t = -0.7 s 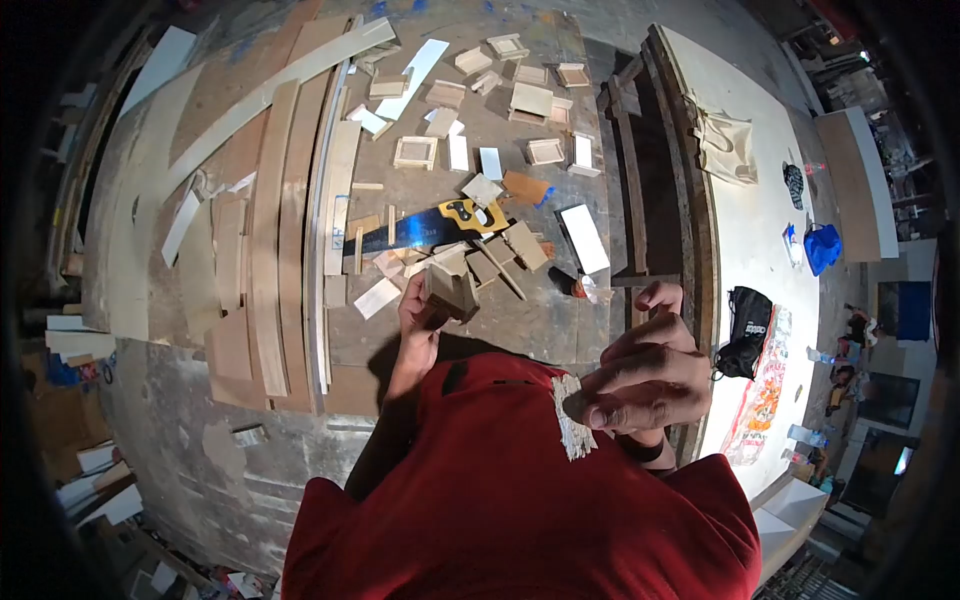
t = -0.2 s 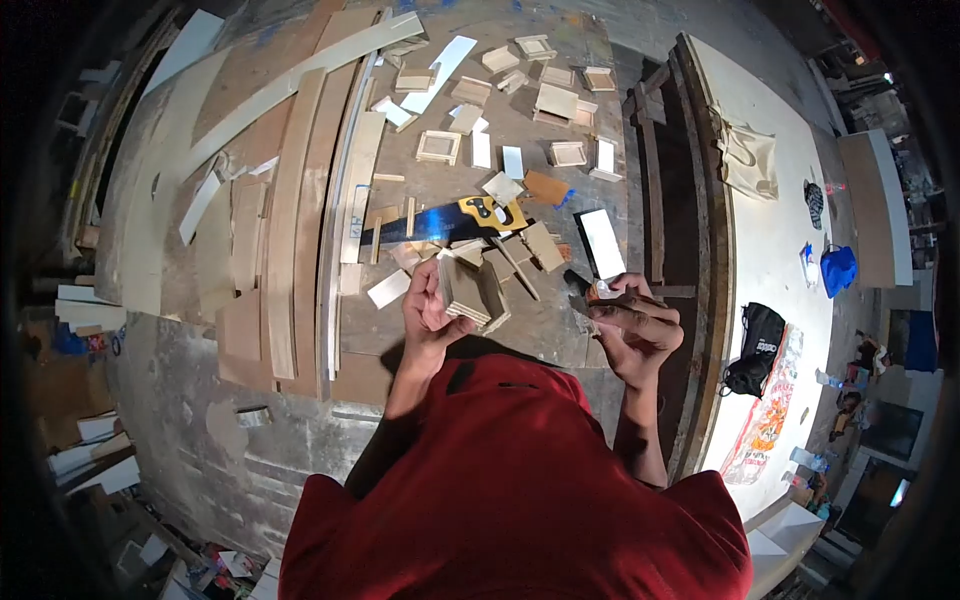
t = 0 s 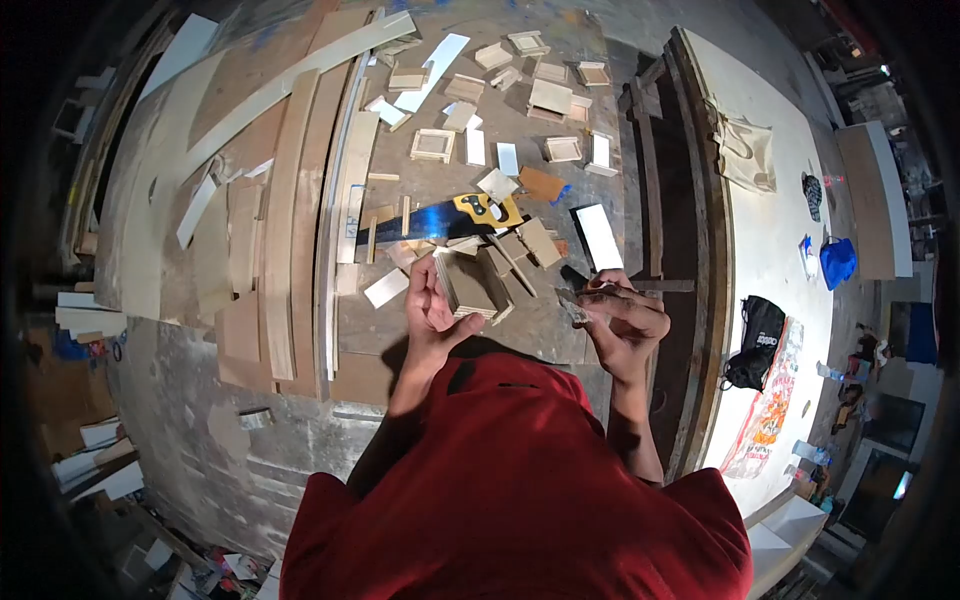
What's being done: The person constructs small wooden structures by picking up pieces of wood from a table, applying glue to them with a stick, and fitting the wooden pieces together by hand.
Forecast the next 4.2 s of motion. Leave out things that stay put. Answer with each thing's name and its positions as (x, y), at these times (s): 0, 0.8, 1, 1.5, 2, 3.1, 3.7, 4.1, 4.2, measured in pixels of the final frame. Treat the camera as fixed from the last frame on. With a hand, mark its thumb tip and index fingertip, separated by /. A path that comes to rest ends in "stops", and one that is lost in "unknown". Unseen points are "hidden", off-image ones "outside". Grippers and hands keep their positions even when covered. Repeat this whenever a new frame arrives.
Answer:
small open wooden box: (473, 285) (494, 313) (505, 321) (511, 330) (512, 317) stops
small flat plywood piece: (571, 307) (593, 320) (601, 330) (621, 346) (631, 337) (639, 365) (572, 319) (546, 331) (552, 334)
left hand: (482, 319)/(443, 253) (509, 329)/(478, 300) (519, 336)/(487, 310) (517, 341)/(488, 314) (526, 348)/(486, 311) (637, 364)/(641, 356) (565, 327)/(562, 326) (537, 338)/(537, 338) (542, 342)/(541, 340)
right hand: (581, 308)/(584, 303) (597, 327)/(604, 316) (603, 336)/(608, 326) (626, 350)/(630, 342) (639, 347)/(642, 339) (627, 356)/(629, 355) (643, 277)/(650, 267) (619, 295)/(629, 287) (622, 291)/(625, 289)

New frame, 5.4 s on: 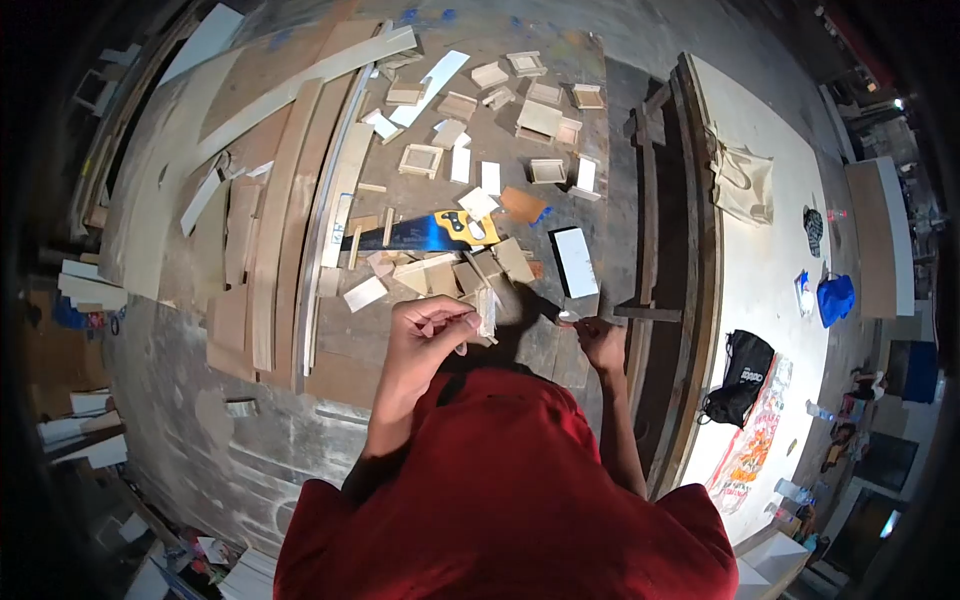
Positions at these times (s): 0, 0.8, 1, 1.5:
small flat plywood piece: (486, 312) (486, 323) (490, 328) (539, 359)
thin wooden glue stick: (573, 321) (582, 330) (604, 325) (609, 350)
left hand: (475, 323)/(476, 319) (477, 333)/(478, 330) (479, 336)/(480, 332) (521, 366)/(520, 363)
right hand: (579, 326)/(585, 323) (594, 335)/(598, 333) (620, 337)/(619, 337) (646, 358)/(643, 342)

